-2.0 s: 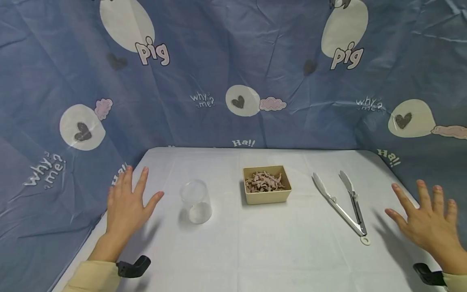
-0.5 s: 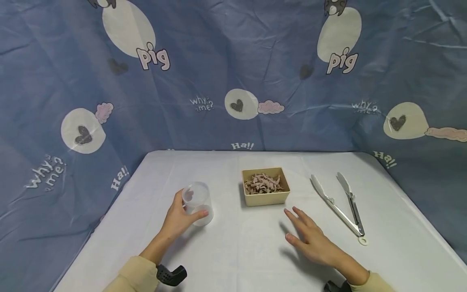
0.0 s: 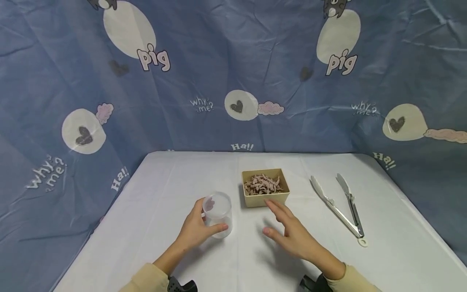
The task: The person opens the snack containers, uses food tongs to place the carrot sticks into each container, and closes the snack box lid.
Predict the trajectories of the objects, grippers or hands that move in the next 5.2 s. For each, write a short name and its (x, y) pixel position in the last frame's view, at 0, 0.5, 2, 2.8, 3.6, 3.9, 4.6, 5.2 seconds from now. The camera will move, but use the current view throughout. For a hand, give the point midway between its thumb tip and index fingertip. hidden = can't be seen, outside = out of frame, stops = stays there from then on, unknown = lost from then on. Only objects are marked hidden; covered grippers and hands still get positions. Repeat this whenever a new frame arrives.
clear plastic jar: (218, 217) (239, 228) (241, 235) (240, 236) (240, 235) (241, 229) (227, 222) (227, 221)
round clear plastic lid: (217, 204) (240, 216) (245, 222) (244, 225) (244, 224) (260, 216) (292, 249) (291, 248)
left hand: (215, 211) (237, 221) (242, 232) (243, 228) (243, 230) (239, 229) (225, 219) (225, 218)
right hand: (260, 213) (238, 215) (232, 222) (230, 226) (228, 227) (244, 214) (290, 258) (293, 224)

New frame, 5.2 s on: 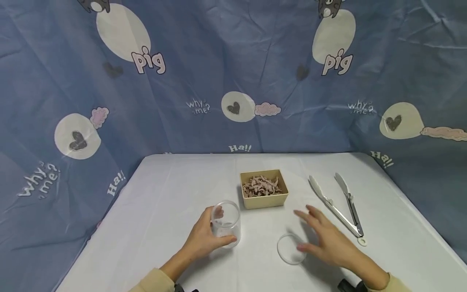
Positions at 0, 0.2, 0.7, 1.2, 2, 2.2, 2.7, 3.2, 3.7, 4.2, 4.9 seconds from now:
clear plastic jar: (226, 224) (226, 223) (225, 220) (216, 215) stops
white-tipped metal food tongs: (343, 208) (343, 208) (345, 208) (343, 209) (343, 208) (344, 207) (344, 198) (328, 188) (317, 186) (304, 182) (298, 183)
left hand: (223, 221) (224, 222) (221, 217) (212, 210) unknown
right hand: (293, 226) (327, 201) (339, 206) (338, 206) (338, 206) (340, 203) (338, 192) (321, 182) (306, 189) (293, 181) (290, 181)

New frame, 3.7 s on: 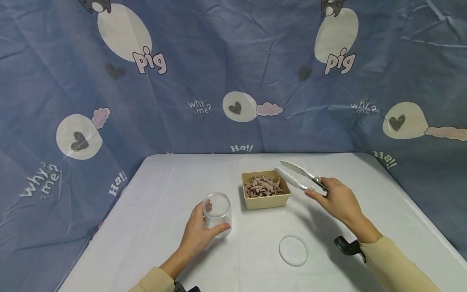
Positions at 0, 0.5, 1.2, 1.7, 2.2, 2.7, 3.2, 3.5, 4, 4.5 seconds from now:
white-tipped metal food tongs: (320, 187) (307, 183) (301, 184) (303, 184) (299, 183) (302, 179) (302, 179) (296, 183) (300, 183) (303, 181)
right hand: (308, 189) (295, 182) (292, 182) (293, 186) (288, 185) (292, 182) (292, 185) (286, 186) (289, 186) (294, 185)

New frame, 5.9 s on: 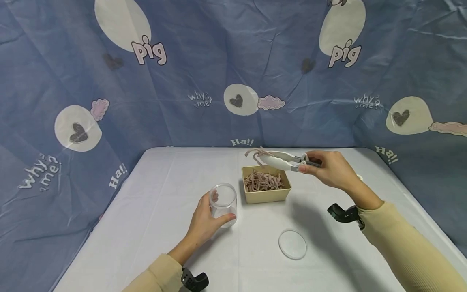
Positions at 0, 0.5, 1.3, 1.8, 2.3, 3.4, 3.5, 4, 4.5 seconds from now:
white-tipped metal food tongs: (305, 165) (296, 162) (283, 165) (278, 174) (280, 178) (291, 173) stops
bunch of pinkish-brown snack sticks: (255, 155) (245, 151) (230, 158) (224, 171) (227, 180) (229, 206) stops
right hand: (296, 166) (288, 163) (275, 168) (269, 176) (270, 179) (283, 177) stops

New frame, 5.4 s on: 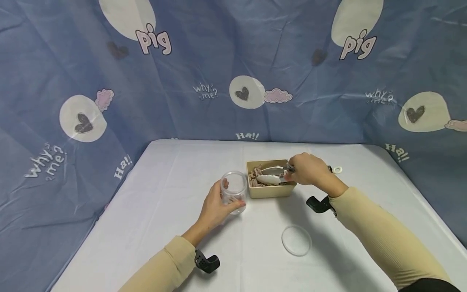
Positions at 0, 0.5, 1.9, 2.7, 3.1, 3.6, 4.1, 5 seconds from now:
white-tipped metal food tongs: (292, 173) (299, 172) (307, 165) (300, 163) (291, 167) (283, 173) (279, 177) (275, 178)
bunch of pinkish-brown snack sticks: (256, 174) (259, 166) (262, 152) (251, 152) (241, 157) (231, 168) (228, 175) (226, 177)
right hand: (286, 177) (289, 172) (297, 165) (291, 166) (282, 169) (272, 174) (269, 179) (266, 181)

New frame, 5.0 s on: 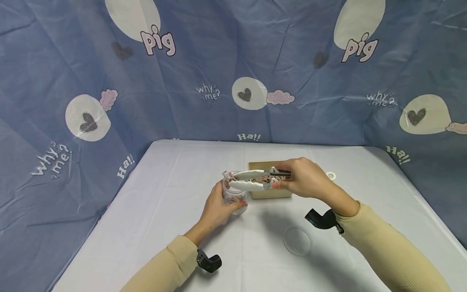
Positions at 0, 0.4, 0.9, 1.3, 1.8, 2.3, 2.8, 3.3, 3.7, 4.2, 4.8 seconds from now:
white-tipped metal food tongs: (277, 178) (278, 178) (280, 177) (293, 170) (300, 174) (292, 174) (287, 173) (290, 175) (293, 174) (297, 172) (301, 168)
bunch of pinkish-brown snack sticks: (228, 177) (229, 178) (235, 198) hidden hidden hidden hidden hidden hidden hidden hidden
bunch of pinkish-brown snack sticks: hidden hidden hidden hidden hidden hidden hidden (254, 177) (255, 174) (257, 170) (259, 160)
right hand: (268, 182) (268, 182) (270, 180) (284, 172) (291, 175) (284, 178) (280, 178) (285, 177) (287, 177) (285, 173) (291, 168)

